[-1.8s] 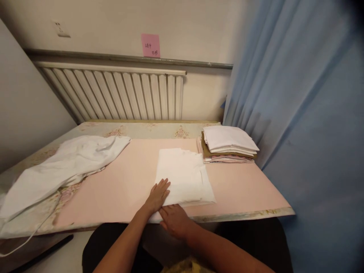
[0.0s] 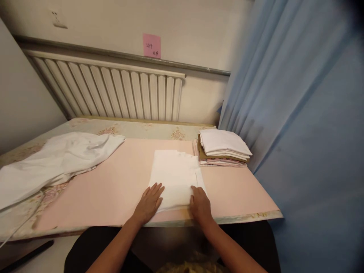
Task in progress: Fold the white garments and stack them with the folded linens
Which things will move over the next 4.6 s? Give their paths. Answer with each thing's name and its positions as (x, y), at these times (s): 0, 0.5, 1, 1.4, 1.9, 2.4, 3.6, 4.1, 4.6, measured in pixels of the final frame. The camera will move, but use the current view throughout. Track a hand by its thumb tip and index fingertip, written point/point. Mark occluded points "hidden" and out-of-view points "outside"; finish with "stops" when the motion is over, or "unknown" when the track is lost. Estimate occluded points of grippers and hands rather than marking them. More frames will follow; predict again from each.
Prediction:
right hand: (193, 196)/(189, 187) (171, 190)/(171, 180) (175, 189)/(176, 179) (176, 189)/(176, 178) (175, 189)/(176, 178) (176, 189)/(176, 179) stops

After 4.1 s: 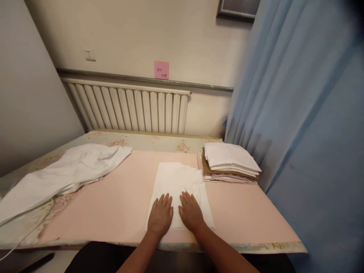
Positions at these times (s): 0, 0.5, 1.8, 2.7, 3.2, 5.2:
folded plain white garment: (181, 193) (181, 193) (181, 193) (182, 194) (180, 195) (228, 145)
left hand: (171, 207)/(172, 197) (170, 207)/(172, 197) (171, 207)/(172, 197) (160, 198)/(157, 193) (163, 191)/(162, 192) (216, 149)/(213, 148)
right hand: (180, 207)/(179, 196) (179, 207)/(179, 197) (176, 231)/(175, 213) (217, 210)/(216, 207) (203, 194)/(201, 193) unknown

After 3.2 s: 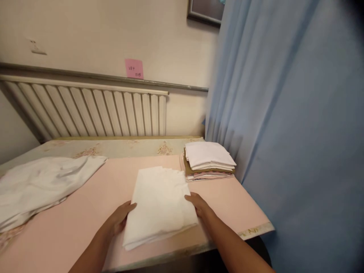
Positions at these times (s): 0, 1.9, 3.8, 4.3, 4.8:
folded plain white garment: (161, 203) (205, 146) (205, 152) stops
white blouse with black collar and buttons: (78, 168) hidden (58, 180) (82, 176) (105, 172)
left hand: (141, 203)/(141, 204) (196, 150)/(193, 149) (32, 207)/(25, 209) unknown

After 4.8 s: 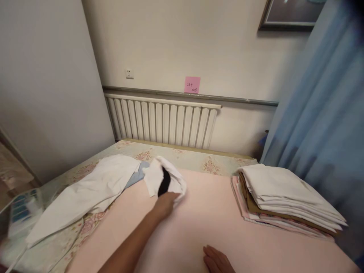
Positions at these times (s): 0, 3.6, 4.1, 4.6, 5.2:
white blouse with black collar and buttons: (166, 181) (200, 221) (201, 224) (201, 223) (199, 214)
left hand: (173, 202)/(178, 195) (202, 249)/(200, 246) (191, 257)/(191, 247) (210, 256)/(206, 252) (199, 225)/(196, 224)
right hand: (211, 265)/(204, 259) (221, 242)/(216, 235) (224, 259)/(219, 252) (209, 252)/(208, 249) (205, 227)/(204, 229)

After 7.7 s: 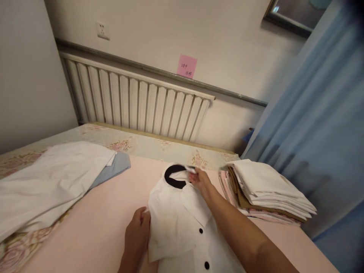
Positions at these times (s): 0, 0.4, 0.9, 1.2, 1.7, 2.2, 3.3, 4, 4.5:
white blouse with black collar and buttons: (186, 226) (187, 227) (189, 225) (190, 226) (193, 231) (192, 232) (193, 230) (193, 234) (204, 246)
left hand: (147, 213)/(147, 210) (151, 213)/(150, 209) (158, 216)/(155, 210) (157, 221)/(156, 209) (153, 218)/(153, 207) (134, 208)/(133, 201) (146, 212)/(146, 206) (145, 259)/(135, 247) outside
right hand: (195, 168)/(193, 168) (200, 172)/(200, 170) (230, 230)/(229, 231) (242, 242)/(242, 245) (251, 250)/(246, 242) (217, 233)/(207, 220) (214, 231)/(210, 216) outside outside

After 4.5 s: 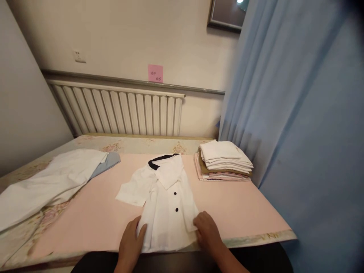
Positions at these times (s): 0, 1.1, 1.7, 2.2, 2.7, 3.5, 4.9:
left hand: (145, 224)/(142, 217) (152, 237)/(148, 223) (129, 226)/(129, 226) (130, 226)/(135, 225) (144, 228)/(140, 225) (141, 230)/(139, 231) (146, 227)/(146, 228)
right hand: (201, 229)/(196, 229) (189, 218)/(184, 207) (189, 218)/(184, 207) (189, 218)/(184, 207) (189, 217)/(184, 207) (189, 217)/(184, 207) (200, 207)/(199, 201)

